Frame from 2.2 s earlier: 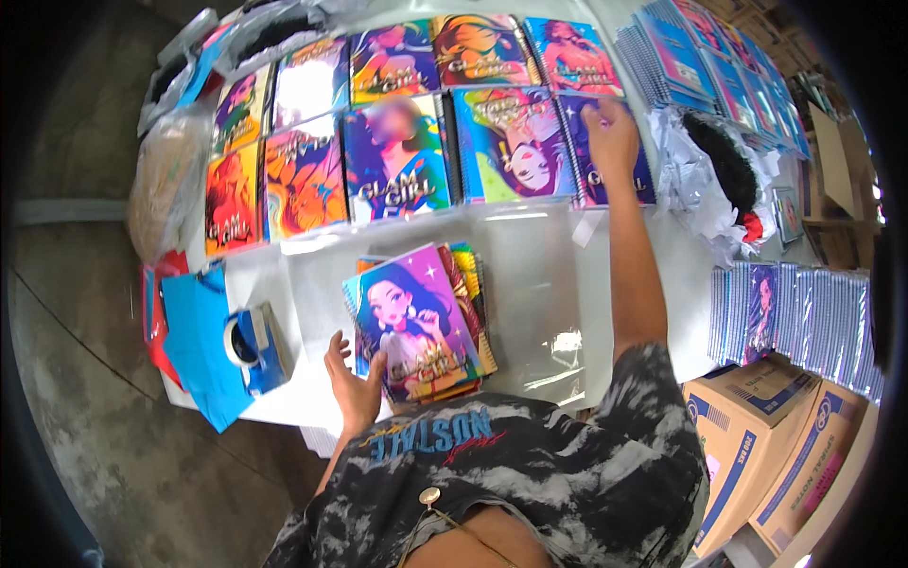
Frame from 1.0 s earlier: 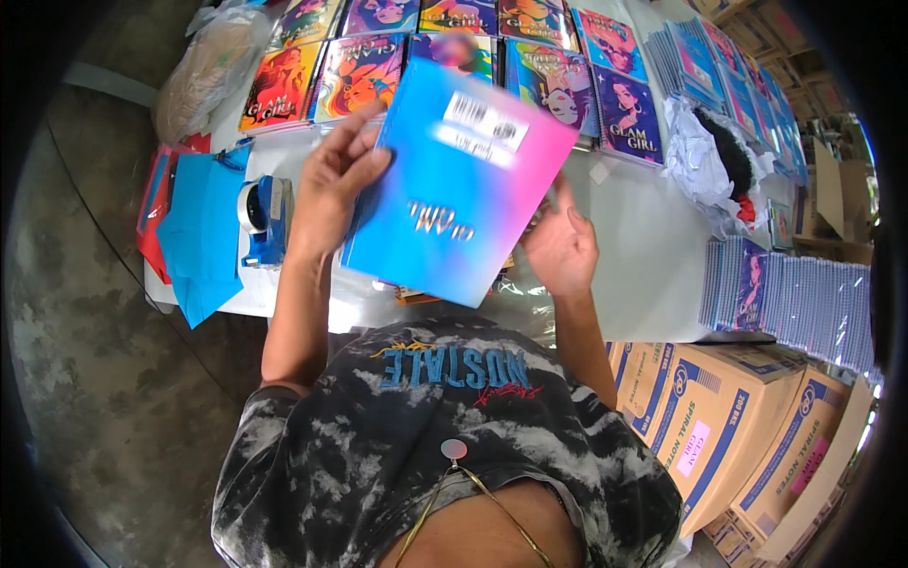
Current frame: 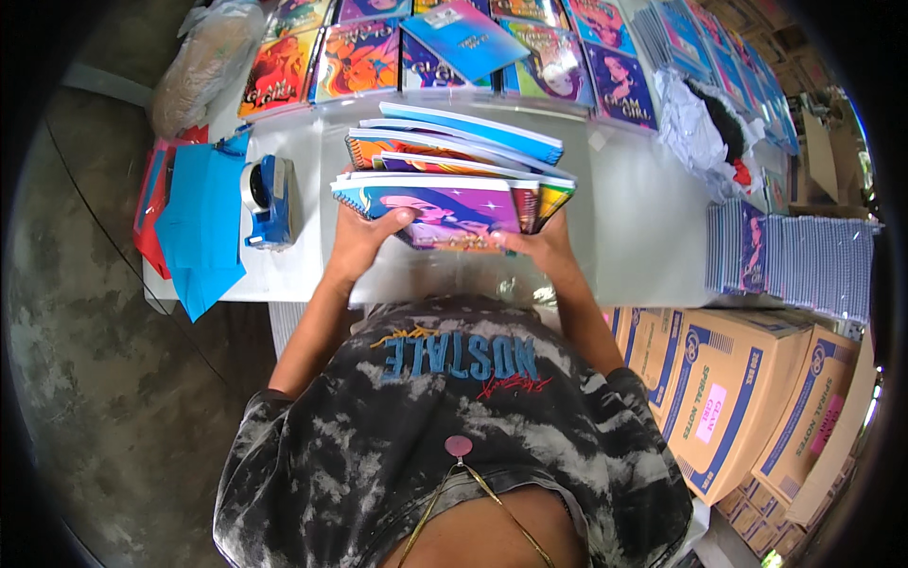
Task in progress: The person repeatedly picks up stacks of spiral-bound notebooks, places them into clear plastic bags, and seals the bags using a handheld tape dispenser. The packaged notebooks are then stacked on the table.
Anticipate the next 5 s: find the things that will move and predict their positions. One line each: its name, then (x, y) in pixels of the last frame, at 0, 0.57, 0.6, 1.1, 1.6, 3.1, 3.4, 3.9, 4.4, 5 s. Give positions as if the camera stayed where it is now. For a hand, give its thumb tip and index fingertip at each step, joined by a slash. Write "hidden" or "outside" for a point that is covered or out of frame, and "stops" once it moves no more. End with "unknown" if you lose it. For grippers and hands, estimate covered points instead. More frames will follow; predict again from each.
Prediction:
stack of spiral notebooks: (454, 177) (485, 198) (488, 198) (491, 193) (490, 202) (499, 242) (492, 233) (462, 191) (455, 186) (455, 187)
purple notebook with blue-haired girl: (437, 210) (488, 226) (491, 228) (342, 202) (479, 231) hidden hidden hidden hidden hidden
left hand: (410, 208)/(379, 161) (448, 245)/(409, 150) (458, 244)/(414, 153) (283, 244)/(306, 186) (450, 236)/(404, 154) (459, 261)/(458, 233) (458, 259)/(448, 221) (449, 223)/(425, 236) (421, 198)/(390, 208) (358, 180)/(349, 170)
right hand: (493, 232)/(509, 171) (525, 258)/(553, 162) (521, 256)/(549, 166) (513, 214)/(547, 168) (557, 243)/(545, 170) (495, 269)/(509, 234) (495, 254)/(502, 231) (481, 207)/(500, 234) (504, 194)/(519, 216) (572, 191)/(582, 184)

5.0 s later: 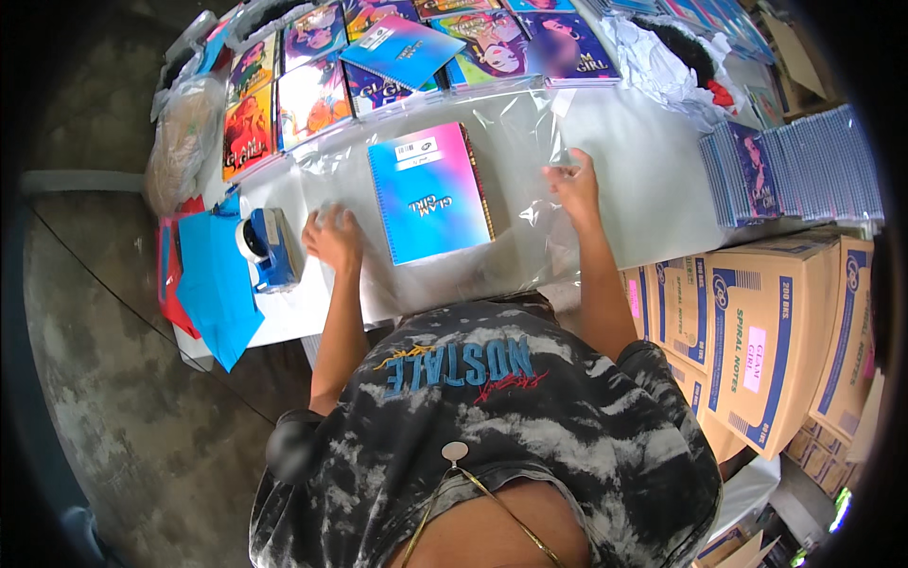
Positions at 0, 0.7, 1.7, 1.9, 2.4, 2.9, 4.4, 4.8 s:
stack of spiral notebooks: (431, 193) (431, 193) (441, 198) (436, 196) (440, 202) (444, 193) (410, 152) (410, 155)
clear plastic wrapping sheet: (440, 206) (412, 208) (425, 186) (424, 178) (427, 200) (392, 228) (358, 207) (352, 170)
left hand: (343, 211)/(332, 204) (382, 200)/(378, 212) (451, 103)/(444, 94) (376, 97)/(365, 91) (415, 188)/(391, 159) (257, 268)/(260, 274) (352, 178)/(332, 155) (415, 181)/(393, 139)
right hand: (547, 166)/(556, 155) (487, 175)/(497, 176) (432, 198)/(446, 197) (426, 199)/(438, 196) (421, 199)/(424, 196) (446, 207)/(435, 206) (440, 135)/(455, 97) (425, 177)/(416, 138)

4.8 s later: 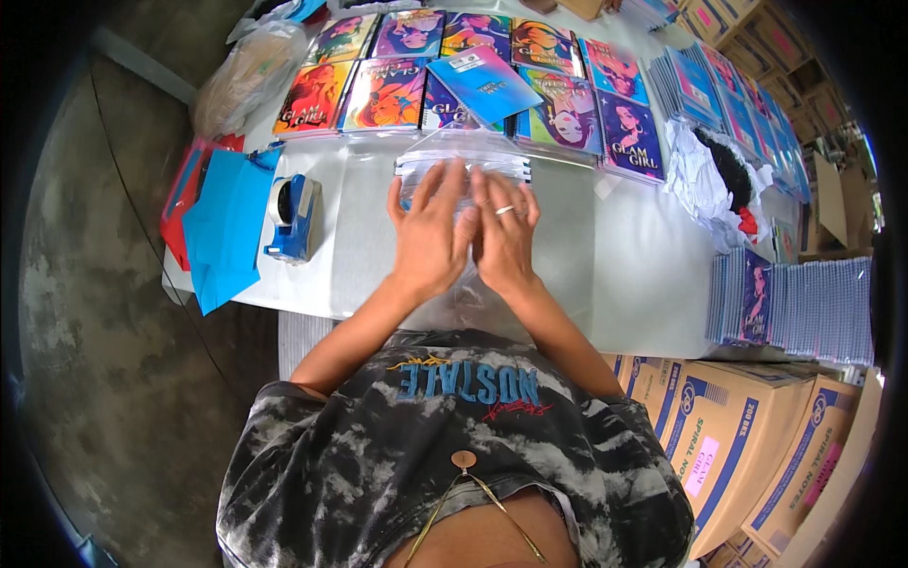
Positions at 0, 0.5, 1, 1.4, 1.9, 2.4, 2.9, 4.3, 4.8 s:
stack of spiral notebooks: (463, 185) (468, 187) (461, 188) (459, 194) (461, 187) (460, 188) (448, 185) (446, 179) (447, 172)
clear plastic wrapping sheet: (463, 192) (465, 202) (461, 203) (455, 204) (459, 198) (458, 202) (448, 185) (445, 176) (450, 167)
left hand: (462, 210)/(458, 166) (465, 153)/(460, 124) (305, 221)/(293, 207) (261, 256)/(275, 258) (463, 210)/(466, 236) (511, 265)/(516, 276) (431, 207)/(400, 161) (381, 188)/(366, 147) (452, 196)/(445, 168)
right hand: (470, 210)/(478, 172) (478, 200)/(463, 184) (477, 204)/(476, 209) (486, 202)/(486, 213) (480, 206)/(479, 211) (419, 196)/(417, 120) (469, 204)/(497, 143) (429, 238)/(431, 192) (499, 165)/(526, 135)

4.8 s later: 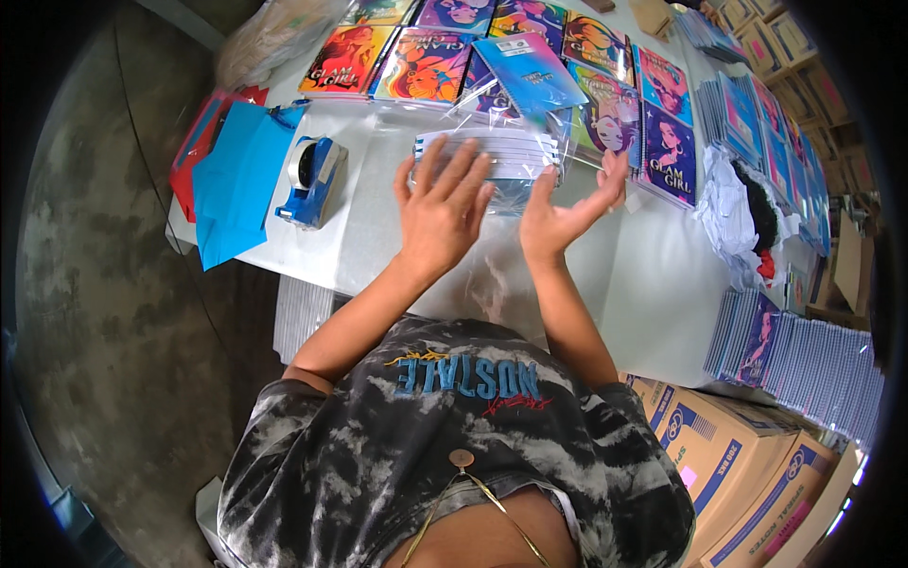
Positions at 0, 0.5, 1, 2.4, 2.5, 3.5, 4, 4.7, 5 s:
stack of spiral notebooks: (487, 163) (499, 173) (492, 166) (483, 167) (480, 172) (471, 166) (477, 170) (561, 278) (762, 383)
clear plastic wrapping sheet: (491, 159) (516, 177) (516, 170) (485, 174) (482, 178) (465, 174) (466, 179) (585, 309) (772, 410)
left hand: (487, 188)/(484, 158) (454, 104)/(450, 63) (486, 173)/(502, 157) (491, 202)/(488, 227) (492, 216)/(486, 240) (487, 181)/(475, 214) (465, 193)/(453, 215) (479, 259)/(497, 213) (728, 332)/(770, 330)
right hand: (543, 167)/(580, 143) (487, 192)/(484, 163) (505, 173)/(511, 152) (504, 184)/(500, 175) (504, 181)/(493, 163) (512, 176)/(488, 142) (506, 163)/(497, 133) (578, 310)/(595, 264) (732, 476)/(757, 488)

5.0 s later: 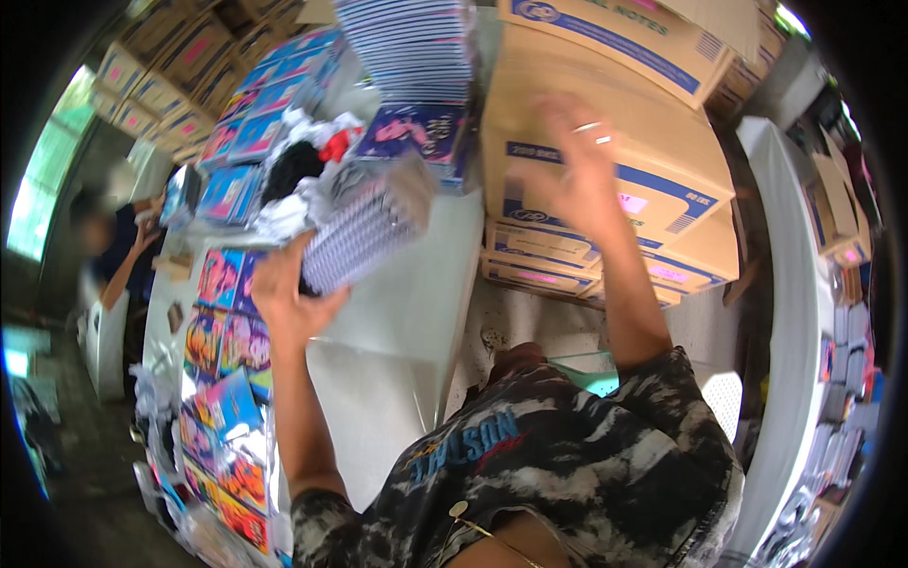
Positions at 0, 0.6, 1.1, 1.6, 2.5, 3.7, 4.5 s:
stack of spiral notebooks: (362, 227) (388, 141) (397, 139) (414, 138) stops
clear plastic wrapping sheet: (362, 227) (390, 139) (399, 137) (391, 126) hidden hidden hidden
blue and green spiral notebook: (251, 435) (251, 435) (251, 435) (251, 435) (251, 435) (251, 435) (292, 467)
left hand: (342, 279)/(313, 234) (327, 175)/(320, 170) (349, 158)/(337, 159) (294, 341)/(269, 344) (248, 479)/(238, 477) (286, 461)/(261, 469) (254, 465)/(236, 452)
right hand: (528, 176)/(531, 121) (618, 146)/(621, 142) (624, 158)/(624, 152) (496, 213)/(493, 192) (295, 303)/(285, 285) (324, 396)/(318, 382) (264, 393)/(276, 423)

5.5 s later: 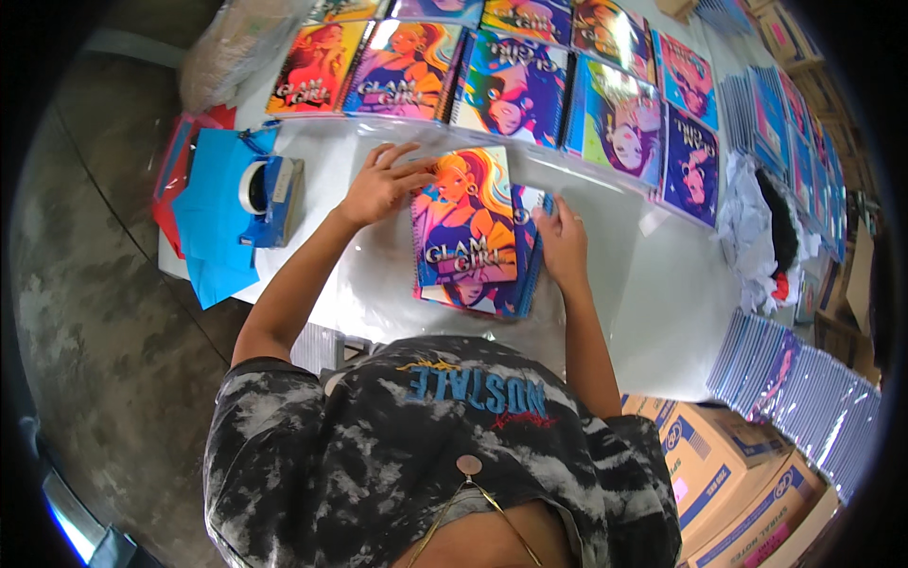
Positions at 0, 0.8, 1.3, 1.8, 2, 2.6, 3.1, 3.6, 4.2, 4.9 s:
red and yellow spiral notebook: (318, 68) (464, 130) (522, 301) stops
cream notebook with green-haired girl: (345, 9) (345, 9) outside (319, 2) (345, 44) (433, 275) (433, 275) hidden hidden hidden
purple and rainbow spiral notebook: (528, 17) (528, 17) outside (525, 19) (524, 20) (451, 160) (470, 237) (470, 237) hidden hidden
purple notebook with blue-haired girl: (437, 9) (437, 9) (437, 9) (437, 9) (437, 9) (437, 9) outside (487, 207) (487, 207) hidden
orange and dark spiral notebook: (613, 37) (613, 37) (613, 37) (613, 37) (613, 37) (613, 37) (628, 38) (638, 108) (490, 264) (528, 292)
pink and blue spiral notebook: (687, 81) (687, 81) (687, 81) (687, 81) (687, 81) (687, 81) (687, 81) (687, 81) (691, 83) (469, 263)
left hand: (404, 179)/(433, 170) (400, 164)/(410, 143) (374, 4)/outside outside (302, 111)/(291, 97) (401, 50)/(378, 30) outside (386, 206)/(387, 170) (459, 264)/(421, 209) (447, 248)/(412, 204)
right hand: (534, 217)/(556, 197) (577, 197)/(592, 180) (539, 11)/(550, 6) (482, 18)/outside (485, 19)/outside (535, 151)/(510, 143) (582, 39)/(611, 33) (614, 95)/(606, 75) (699, 101)/(722, 116) (521, 254)/(529, 242)

